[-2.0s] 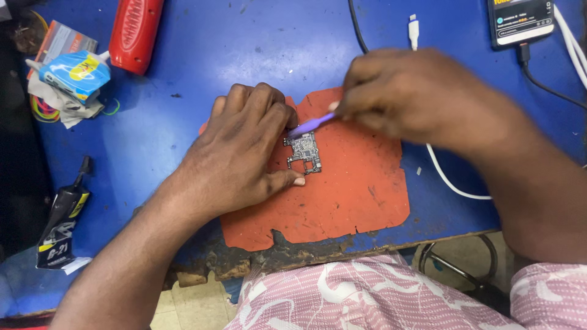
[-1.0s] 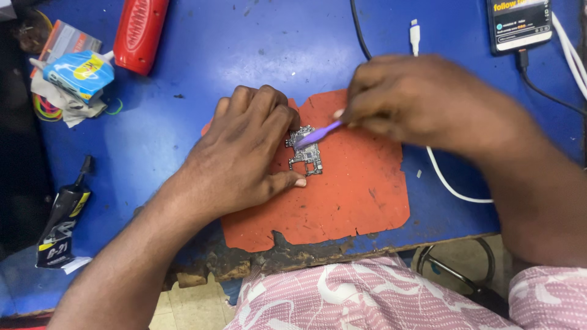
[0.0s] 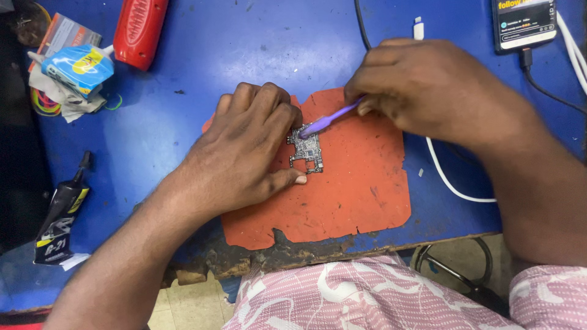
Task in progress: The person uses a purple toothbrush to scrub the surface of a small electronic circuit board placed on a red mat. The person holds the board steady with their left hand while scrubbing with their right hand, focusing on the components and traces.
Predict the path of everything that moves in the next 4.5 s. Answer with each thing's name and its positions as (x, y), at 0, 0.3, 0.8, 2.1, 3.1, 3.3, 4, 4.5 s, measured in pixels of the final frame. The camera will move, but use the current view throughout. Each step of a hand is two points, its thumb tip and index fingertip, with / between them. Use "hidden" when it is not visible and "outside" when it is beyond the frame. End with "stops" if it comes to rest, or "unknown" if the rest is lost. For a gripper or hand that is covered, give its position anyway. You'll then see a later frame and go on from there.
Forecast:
purple toothbrush: (328, 120) (331, 121) (316, 151) (310, 149) (323, 148) (334, 126) (340, 134) (324, 157)
left hand: (302, 183)/(293, 123) (299, 180)/(294, 122) (298, 183)/(308, 125) (297, 181)/(307, 125) (276, 172)/(303, 126) (273, 170)/(302, 126) (280, 177)/(305, 133) (282, 175)/(306, 133)
right hand: (362, 108)/(353, 94) (370, 103)/(361, 100) (364, 124)/(349, 129) (360, 130)/(346, 129) (379, 131)/(356, 124) (378, 114)/(363, 107) (385, 116)/(362, 109) (375, 136)/(356, 132)

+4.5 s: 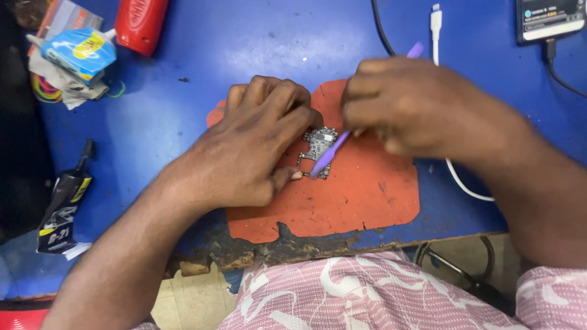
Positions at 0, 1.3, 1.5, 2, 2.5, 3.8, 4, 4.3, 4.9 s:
purple toothbrush: (332, 151) (322, 145) (330, 126) (329, 130) (327, 127) (335, 131) (339, 130) (334, 149) (340, 139)
left hand: (289, 169)/(315, 125) (282, 161)/(315, 125) (287, 152)/(316, 120) (283, 162)/(313, 125) (286, 156)/(316, 119) (291, 155)/(314, 126) (279, 163)/(312, 123) (281, 168)/(316, 125) (282, 162)/(314, 125)
right hand: (386, 130)/(366, 126) (377, 124)/(359, 122) (387, 113)/(365, 105) (386, 114)/(363, 108) (385, 113)/(360, 104) (394, 126)/(369, 108) (394, 114)/(369, 103) (389, 130)/(367, 125) (390, 125)/(370, 115)

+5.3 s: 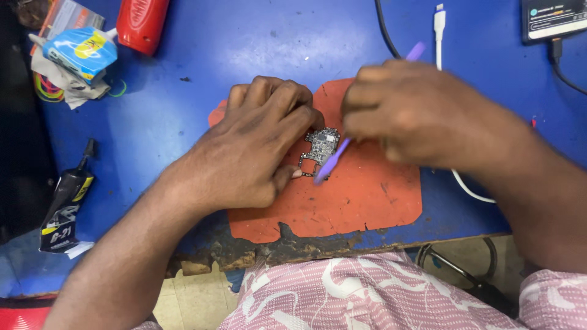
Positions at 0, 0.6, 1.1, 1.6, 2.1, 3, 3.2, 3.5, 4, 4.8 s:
purple toothbrush: (335, 159) (335, 128) (332, 131) (324, 144) (343, 117) (333, 138) (327, 137) (331, 131) (341, 127) (346, 118)
left hand: (285, 162)/(315, 126) (283, 165)/(313, 129) (286, 166)/(312, 127) (294, 175)/(314, 123) (303, 180)/(312, 126) (302, 182)/(312, 124) (302, 182)/(312, 124) (304, 183)/(316, 126) stops
right hand: (386, 140)/(366, 134) (394, 120)/(369, 104) (388, 119)/(366, 109) (380, 122)/(364, 120) (390, 91)/(377, 89) (394, 123)/(363, 112) (384, 126)/(361, 120) (388, 118)/(364, 113) (403, 109)/(373, 108) (394, 103)/(382, 101)

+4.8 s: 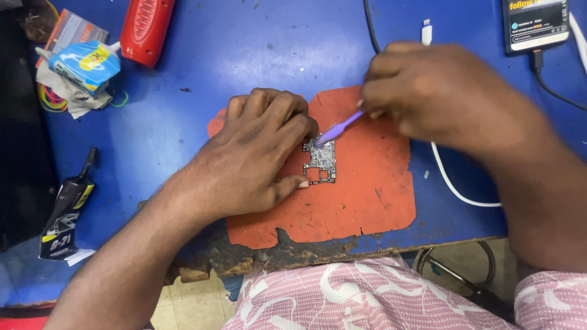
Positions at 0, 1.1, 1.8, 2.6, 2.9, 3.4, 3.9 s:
purple toothbrush: (342, 126) (331, 137) (327, 144) (335, 143) (332, 148) (345, 129) (332, 148)
right hand: (387, 111)/(375, 109) (387, 130)/(357, 119) (380, 134)/(363, 129) (390, 131)/(369, 122) (387, 136)/(369, 130) (388, 108)/(378, 107) (385, 133)/(364, 128)

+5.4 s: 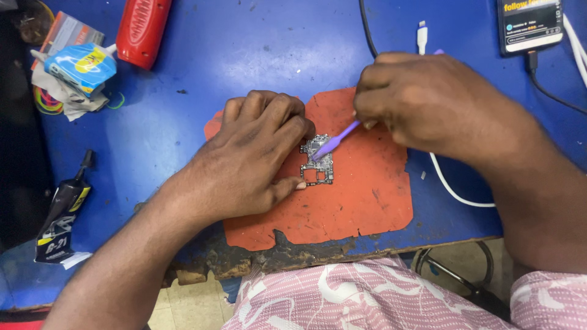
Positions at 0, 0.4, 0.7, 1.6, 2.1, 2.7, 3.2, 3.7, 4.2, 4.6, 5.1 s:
purple toothbrush: (338, 139) (338, 139) (332, 145) (335, 142) (329, 147) (336, 129) (322, 149) (335, 137) (327, 145) (323, 152) (339, 133)
right hand: (381, 116)/(374, 118) (387, 116)/(375, 116) (383, 127)/(369, 125) (384, 114)/(368, 119) (380, 126)/(363, 124) (383, 111)/(369, 109) (375, 137)/(357, 131) (381, 120)/(368, 117) (378, 132)/(353, 127) (372, 133)/(360, 136) (383, 114)/(370, 112)

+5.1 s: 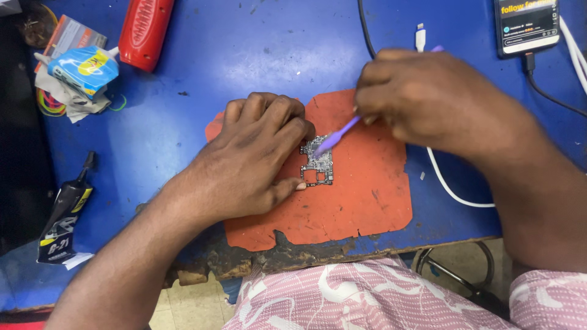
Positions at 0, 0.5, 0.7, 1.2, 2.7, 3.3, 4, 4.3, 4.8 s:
purple toothbrush: (338, 135) (329, 145) (341, 130) (328, 149) (341, 133) (334, 143) (332, 144) (330, 145) (338, 132)
right hand: (382, 115)/(369, 114) (382, 134)/(361, 126) (380, 112)/(373, 110) (378, 135)/(362, 134) (381, 115)/(370, 114) (388, 132)/(364, 123) (381, 121)/(365, 121) (381, 128)/(360, 126) (382, 112)/(370, 111)

